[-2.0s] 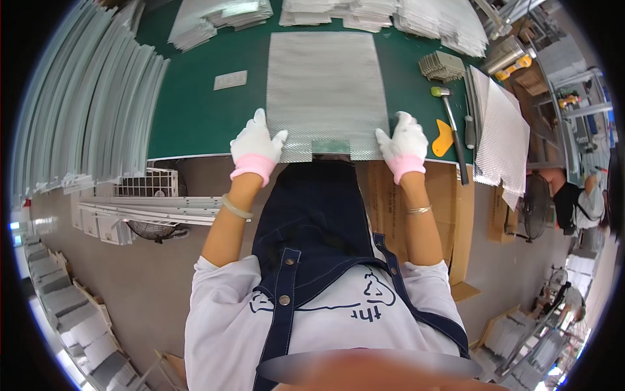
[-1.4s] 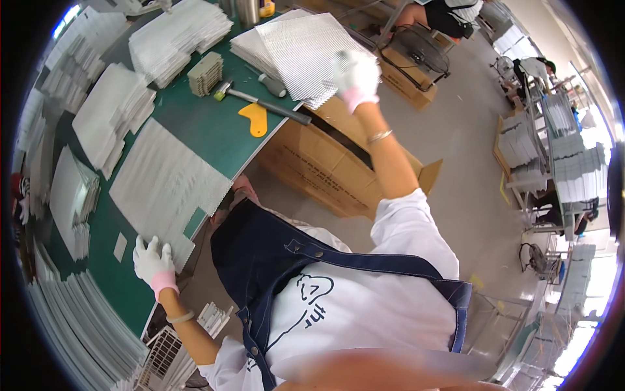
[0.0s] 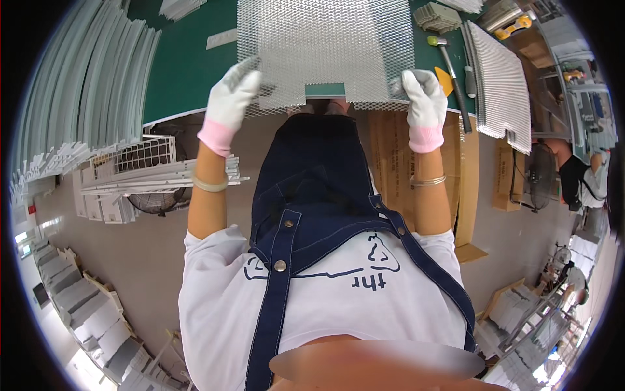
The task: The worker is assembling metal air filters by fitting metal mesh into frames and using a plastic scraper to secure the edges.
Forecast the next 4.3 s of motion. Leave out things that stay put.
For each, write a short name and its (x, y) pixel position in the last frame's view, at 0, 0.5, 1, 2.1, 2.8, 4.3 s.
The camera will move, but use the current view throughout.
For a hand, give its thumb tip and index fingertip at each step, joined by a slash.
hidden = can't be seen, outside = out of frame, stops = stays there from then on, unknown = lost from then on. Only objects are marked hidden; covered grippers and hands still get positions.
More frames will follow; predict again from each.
notched metal mesh sheet: (325, 47) (321, 54) (321, 59) (315, 43) (321, 41) (314, 52)
left hand: (252, 70)/(255, 64) (277, 75)/(252, 59) (280, 80)/(256, 66) (278, 81)/(274, 65) (296, 96)/(310, 106) (296, 105)/(308, 110)
right hand: (408, 73)/(406, 76) (380, 74)/(389, 72) (380, 75)/(390, 71) (372, 71)/(389, 64) (357, 82)/(364, 78) (339, 135)/(336, 136)

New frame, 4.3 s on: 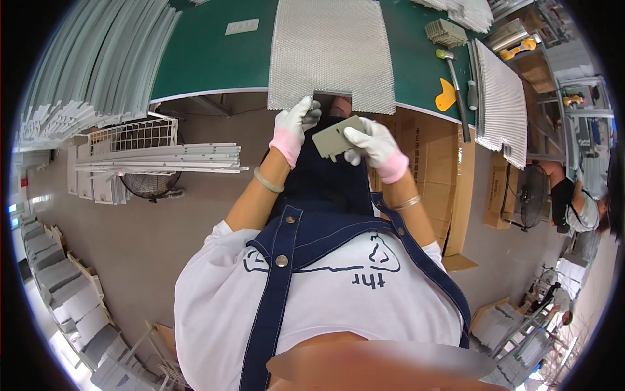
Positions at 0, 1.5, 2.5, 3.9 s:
notched metal mesh sheet: (330, 51) (331, 55) (333, 59) (312, 63)
grey-green plastic latch: (338, 138) (329, 115) (329, 119) (301, 114)
left hand: (307, 99)/(316, 107) (316, 114)/(315, 119) (312, 115)/(311, 127) (297, 109)/(301, 105)
right hand: (347, 130)/(343, 132) (360, 106)/(358, 114) (357, 107)/(356, 116) (329, 145)/(317, 148)

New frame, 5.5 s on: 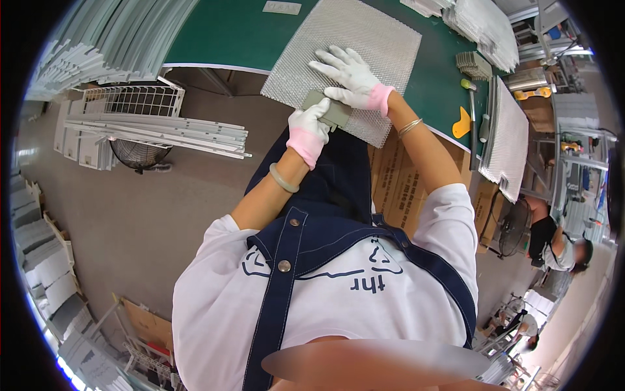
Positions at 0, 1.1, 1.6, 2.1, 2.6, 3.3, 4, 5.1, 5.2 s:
notched metal mesh sheet: (347, 65) (349, 62) (346, 64) (347, 67) (344, 69) (342, 66) (344, 64) (358, 60) (361, 58)
grey-green plastic latch: (328, 109) (326, 111) (326, 111) (329, 110) (327, 110) (328, 110) (327, 110) (350, 109) (356, 109)
yellow plastic scraper: (462, 124) (462, 124) (457, 122) (460, 120) (380, 94) (349, 90) (420, 74) (463, 118) (463, 118)
left hand: (327, 100)/(326, 102) (312, 96)/(314, 96) (318, 98)/(321, 99) (320, 99)/(321, 99) (322, 102)/(323, 102) (323, 104)/(329, 106) (321, 101)/(325, 102) (345, 98)/(340, 97) (349, 99)/(347, 98)
right hand: (328, 89)/(313, 64) (438, 118)/(459, 114) (444, 135)/(455, 116) (464, 126)/(466, 117) (382, 83)/(383, 77) (343, 80)/(344, 77) (432, 72)/(429, 73) (348, 78)/(341, 57) (351, 78)/(345, 57)

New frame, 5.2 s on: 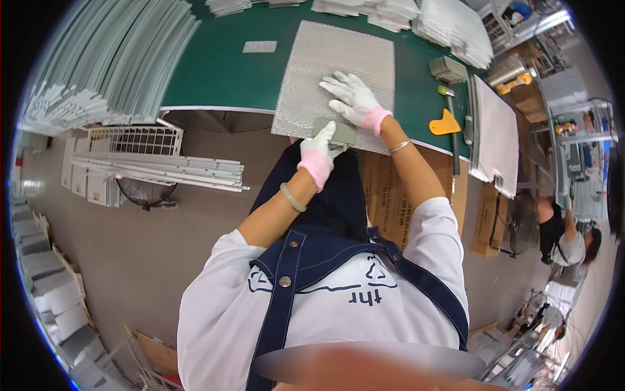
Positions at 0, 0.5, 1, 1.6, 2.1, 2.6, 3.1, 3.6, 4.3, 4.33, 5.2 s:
notched metal mesh sheet: (337, 83) (340, 70) stops
grey-green plastic latch: (335, 132) (333, 114) (333, 114) (333, 114) (333, 114) (333, 114) (333, 114) (333, 114) (333, 114) (333, 114) (334, 105)
bendable metal frame strip: hidden hidden hidden (174, 140) (225, 146) (312, 129) (389, 197) (387, 192) (375, 206) (375, 206) (377, 198)
left hand: (331, 124)/(331, 124) (262, 121)/(268, 133) (239, 119)/(242, 125) (226, 138)/(227, 132) (168, 144)/(169, 142) (201, 143)/(209, 137) (289, 107)/(288, 96) (266, 160)/(263, 157) (370, 119)/(375, 126) (371, 116)/(376, 122) (375, 112)/(381, 118)
right hand: (330, 104)/(322, 85) (398, 135)/(394, 146) (409, 136)/(397, 142) (363, 167)/(358, 161) (359, 135)/(339, 118) (456, 120)/(438, 105) (406, 102)/(393, 102) (416, 79)/(406, 83) (393, 133)/(389, 123) (394, 133)/(390, 123) (390, 119)/(387, 117)

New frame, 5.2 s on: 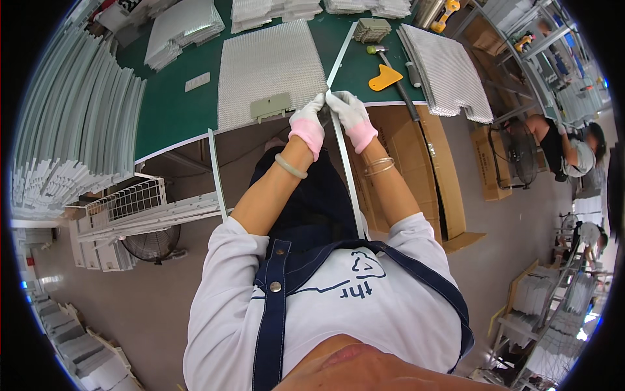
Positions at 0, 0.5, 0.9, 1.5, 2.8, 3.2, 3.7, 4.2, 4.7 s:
notched metal mesh sheet: (270, 71) (266, 70) (257, 80) (260, 79) (264, 84) (261, 90) stops
grey-green plastic latch: (270, 106) (273, 107) (264, 115) (267, 116) (275, 122) (268, 129) (270, 129) (271, 129) (271, 135)
left hand: (316, 97)/(324, 101) (247, 102)/(255, 104) (204, 143)/(214, 143) (212, 137)/(220, 136) (229, 139)/(234, 142) (220, 146)/(225, 144) (219, 138)/(225, 136) (222, 140)/(227, 135) (223, 142)/(229, 134)
right hand: (328, 97)/(327, 97) (317, 98)/(318, 104) (315, 101)/(315, 107) (318, 103)/(320, 109) (321, 106)/(325, 110) (313, 115)/(314, 116) (314, 107)/(312, 110) (315, 103)/(316, 105) (314, 109)/(311, 111)

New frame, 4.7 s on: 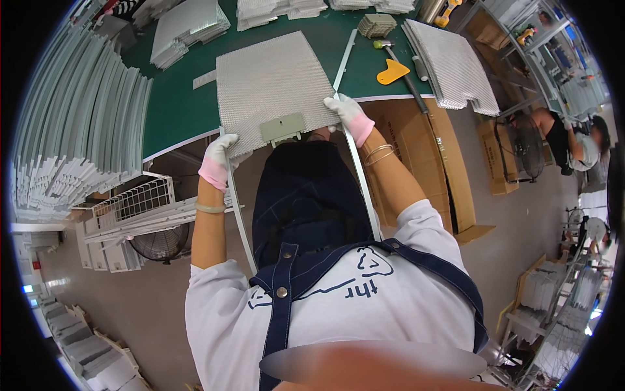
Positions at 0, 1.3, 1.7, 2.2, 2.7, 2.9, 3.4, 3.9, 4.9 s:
notched metal mesh sheet: (272, 88) (280, 64) outside outside outside outside outside outside outside
grey-green plastic latch: (282, 128) (284, 119) outside (279, 5) (292, 7) (289, 11) (286, 15) (287, 22) (290, 30)
bendable metal frame strip: (362, 178) (377, 164) (360, 32) (355, 40) (361, 41) (358, 41) (355, 45) (354, 46) (360, 37)
left hand: (233, 136)/(239, 128) (207, 118)/(213, 103) outside (213, 6)/(209, 1) outside outside outside outside outside
right hand: (325, 102)/(322, 104) (353, 76)/(342, 59) outside outside outside outside outside outside outside

